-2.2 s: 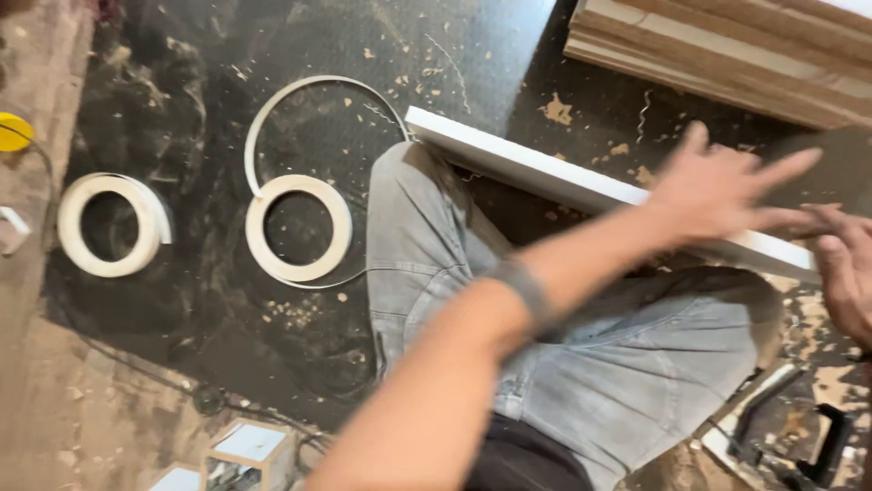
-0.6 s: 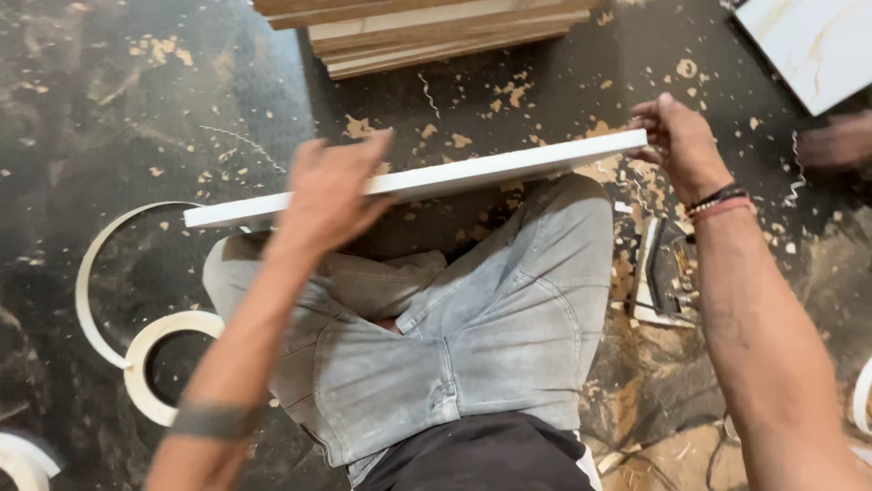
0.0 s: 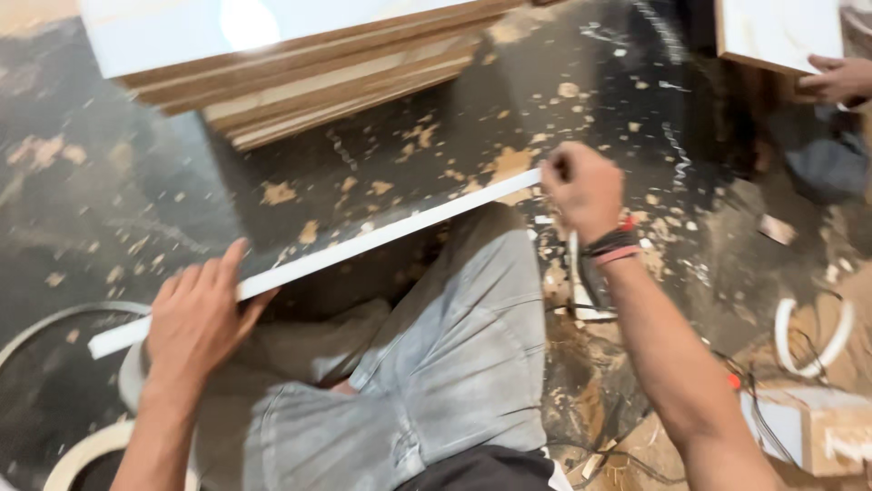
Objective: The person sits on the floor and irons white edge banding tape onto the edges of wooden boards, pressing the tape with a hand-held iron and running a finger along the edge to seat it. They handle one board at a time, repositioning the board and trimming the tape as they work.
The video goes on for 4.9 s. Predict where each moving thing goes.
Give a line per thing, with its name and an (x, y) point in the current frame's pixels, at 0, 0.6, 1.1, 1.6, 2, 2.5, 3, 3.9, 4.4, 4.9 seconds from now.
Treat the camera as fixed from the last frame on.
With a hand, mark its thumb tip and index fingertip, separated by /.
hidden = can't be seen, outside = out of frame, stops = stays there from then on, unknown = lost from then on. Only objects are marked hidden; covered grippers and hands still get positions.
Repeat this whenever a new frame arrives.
white laminated board: (334, 255) (320, 257) (326, 255) (333, 252) (337, 248) (338, 246) (356, 237) (372, 240) (348, 253) (358, 236)
flat dark scraper blade: hidden hidden hidden hidden hidden (491, 274) (393, 258) (219, 229) (447, 147) (313, 227)
left hand: (272, 291)/(236, 240) (275, 287)/(241, 252) (263, 290)/(230, 259) (262, 293)/(229, 249) (269, 292)/(231, 241) (461, 295)/(457, 244) (304, 242)/(338, 216) (341, 238)/(349, 229) (521, 172)/(519, 155) (292, 216)/(317, 218)
right hand: (541, 167)/(546, 167) (444, 158)/(449, 136) (441, 180)/(446, 128) (473, 288)/(472, 283) (483, 276)/(488, 271) (499, 264)/(491, 258) (530, 183)/(529, 157) (493, 200)/(506, 175) (494, 204)/(510, 166) (547, 197)/(540, 185)

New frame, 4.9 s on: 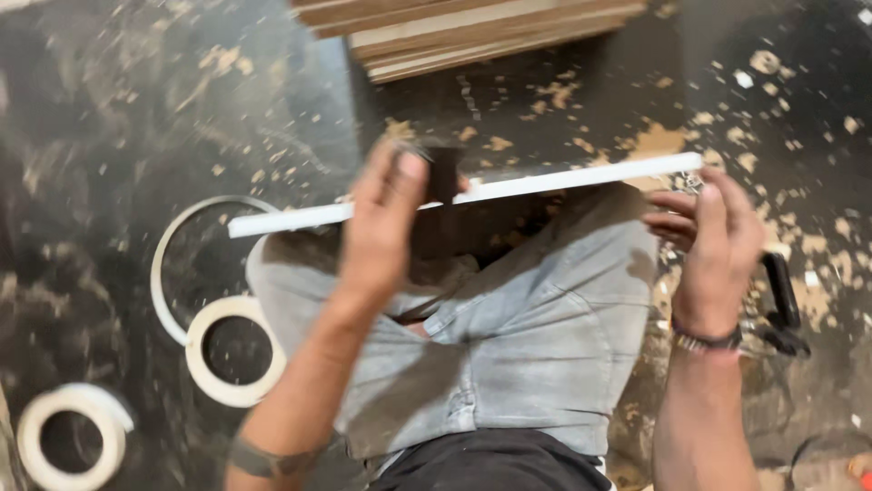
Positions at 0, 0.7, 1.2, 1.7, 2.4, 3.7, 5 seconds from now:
white laminated board: (474, 192) (400, 207) (316, 233) (362, 223) (299, 264) (650, 153) (510, 195)
flat dark scraper blade: (433, 173) (534, 165) (394, 206) (622, 154) (427, 174) (610, 170) hidden
left hand: (417, 158)/(439, 164) (264, 218)/(247, 198) (291, 238)/(260, 213) (326, 247)/(306, 229) (331, 247)/(315, 225) (507, 208)/(506, 183) (290, 229)/(290, 215)
right hand: (707, 195)/(701, 178) (561, 159)/(527, 151) (409, 190)/(387, 192) (640, 157)/(606, 147) (410, 212)/(374, 213) (630, 191)/(620, 166) (601, 45)/outside

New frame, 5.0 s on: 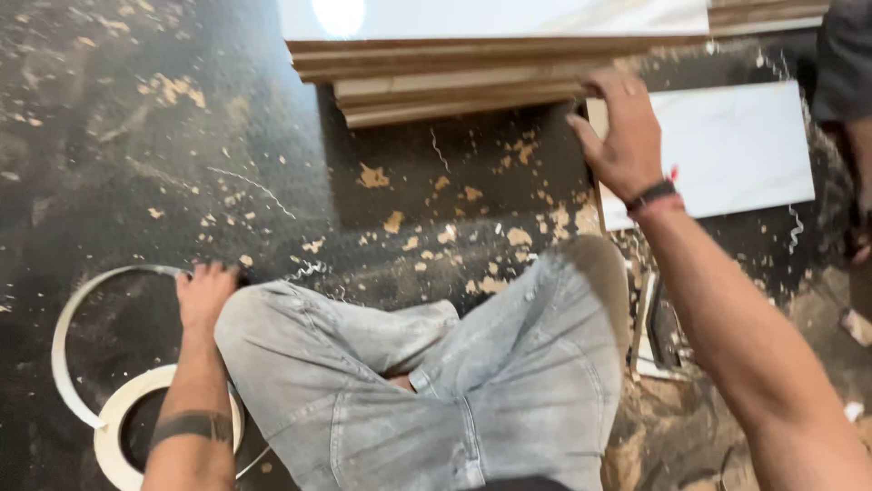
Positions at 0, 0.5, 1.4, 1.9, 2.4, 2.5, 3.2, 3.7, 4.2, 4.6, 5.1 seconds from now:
white laminated board: (490, 16) outside (481, 233) (461, 229) (461, 229) (461, 229) (461, 229) (461, 229) (442, 241) (426, 249) (442, 248)
white edge banding strip: (84, 289) (159, 323) (128, 349) (393, 263) (292, 304) (283, 330) (396, 338) (420, 287) (408, 237) (409, 242) (425, 227)
left hand: (236, 276)/(234, 260) (203, 316)/(168, 309) (94, 459)/(64, 422) (277, 394)/(260, 335) outside outside (381, 387)/(360, 339) (368, 325)/(352, 286) (284, 268)/(264, 251) (242, 293)/(198, 261) (589, 240)/(596, 220)
right hand: (570, 119)/(587, 80) (514, 33)/outside (475, 243)/(466, 215) (475, 256)/(468, 242) (554, 260)/(545, 244) (484, 316)/(473, 295) (442, 377)/(469, 314) (528, 319)/(520, 287) (599, 231)/(590, 205) (596, 237)/(589, 211) (602, 235)/(596, 205)

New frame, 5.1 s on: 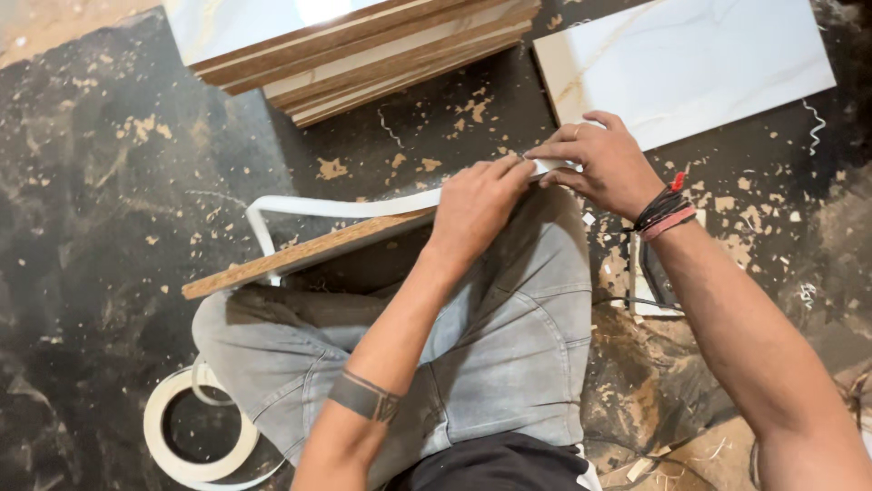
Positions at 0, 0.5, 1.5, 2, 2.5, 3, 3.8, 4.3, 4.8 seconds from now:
black-handled clothes iron: (657, 273) (675, 262) (699, 160) (650, 143) (646, 138) (559, 163) (614, 140) (501, 177) (409, 206)
white edge banding strip: (381, 207) (403, 212) (393, 210) (387, 210) (381, 209) (372, 208) (357, 225) (347, 225) (345, 227)
left hand: (524, 188)/(526, 166) (534, 180)/(533, 172) (531, 179)/(526, 175) (531, 177)/(526, 175) (532, 178)/(531, 171) (490, 189)/(488, 183) (455, 207)/(437, 203) (440, 208)/(419, 199) (166, 309)/(132, 283)
right hand: (550, 180)/(537, 149) (671, 224)/(694, 212) (743, 109)/(735, 121) (677, 79)/(687, 81) (676, 70)/(688, 75) (573, 101)/(598, 97) (640, 73)/(663, 71) (501, 119)/(535, 107) (396, 152)/(434, 134)

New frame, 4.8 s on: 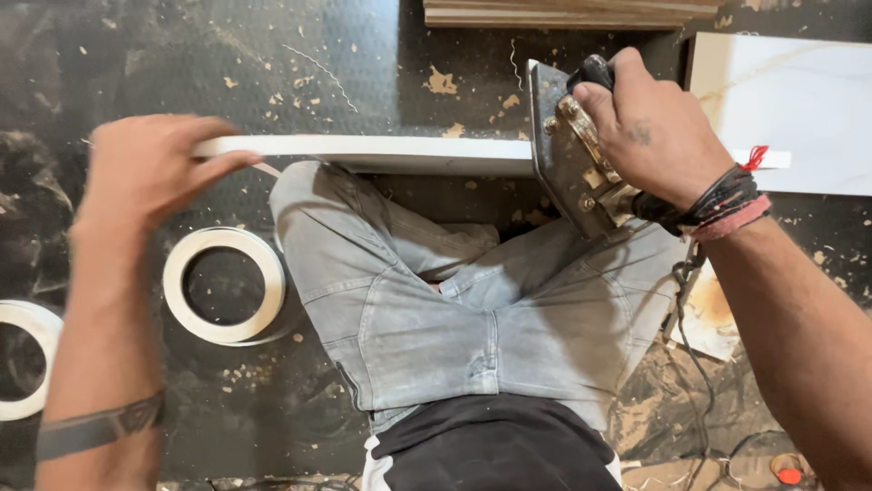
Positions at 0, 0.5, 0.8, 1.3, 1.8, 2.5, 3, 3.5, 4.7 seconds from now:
white laminated board: (518, 164) (527, 163) (530, 164) (531, 165) (531, 164) (545, 172) (550, 166) (531, 165) (516, 160)
black-handled clothes iron: (586, 150) (645, 149) (831, 166) (631, 154) (756, 165) (744, 358) (754, 283) stops
white edge banding strip: (463, 149) (525, 151) (524, 154) (529, 156) (530, 153) (547, 163) (540, 160) (525, 158) (514, 153)
left hand: (262, 160)/(236, 118) (514, 166)/(513, 151) (513, 166)/(509, 153) (514, 166)/(511, 143) (504, 163)/(498, 143) (532, 180)/(535, 149) (553, 168)/(545, 148) (560, 167)/(549, 150) (511, 172)/(503, 137)
right hand: (582, 88)/(623, 85) (663, 89)/(687, 90) outside (643, 112)/(653, 120) (782, 102)/(792, 108) (762, 322)/(755, 327) (744, 196)/(777, 173) (704, 173)/(717, 166) (599, 130)/(611, 79)

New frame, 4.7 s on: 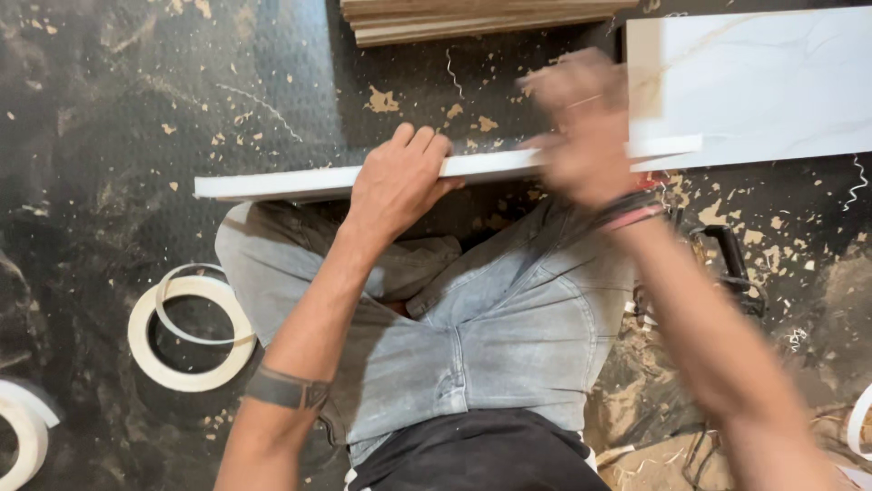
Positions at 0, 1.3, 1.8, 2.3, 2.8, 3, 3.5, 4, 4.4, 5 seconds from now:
white laminated board: (456, 172) (461, 174) (458, 171) (448, 176) (455, 174) (525, 165) (540, 166) (530, 171) (512, 170) (443, 175)
black-handled clothes iron: (715, 266) (715, 266) (715, 266) (715, 266) (715, 266) (715, 266) (704, 269) (807, 189) (584, 183) (408, 199)
white edge banding strip: (454, 165) (457, 167) (455, 164) (445, 170) (454, 165) (520, 155) (526, 155) (515, 159) (496, 159) (425, 164)
left hand: (455, 184)/(440, 151) (452, 185)/(432, 162) (457, 187)/(435, 161) (453, 188)/(425, 162) (421, 189)/(386, 167) (489, 179)/(459, 153) (467, 171)/(458, 154) (473, 172)/(458, 156) (471, 176)/(457, 155) (372, 181)/(358, 162)
right hand: (534, 132)/(537, 82) (703, 142)/(713, 147) (619, 82)/(623, 103) (615, 82)/(610, 74) (794, 164)/(803, 166) (749, 209)/(765, 211) (704, 234)/(708, 228) (865, 120)/(842, 130) (647, 83)/(639, 96) (508, 89)/(512, 99)

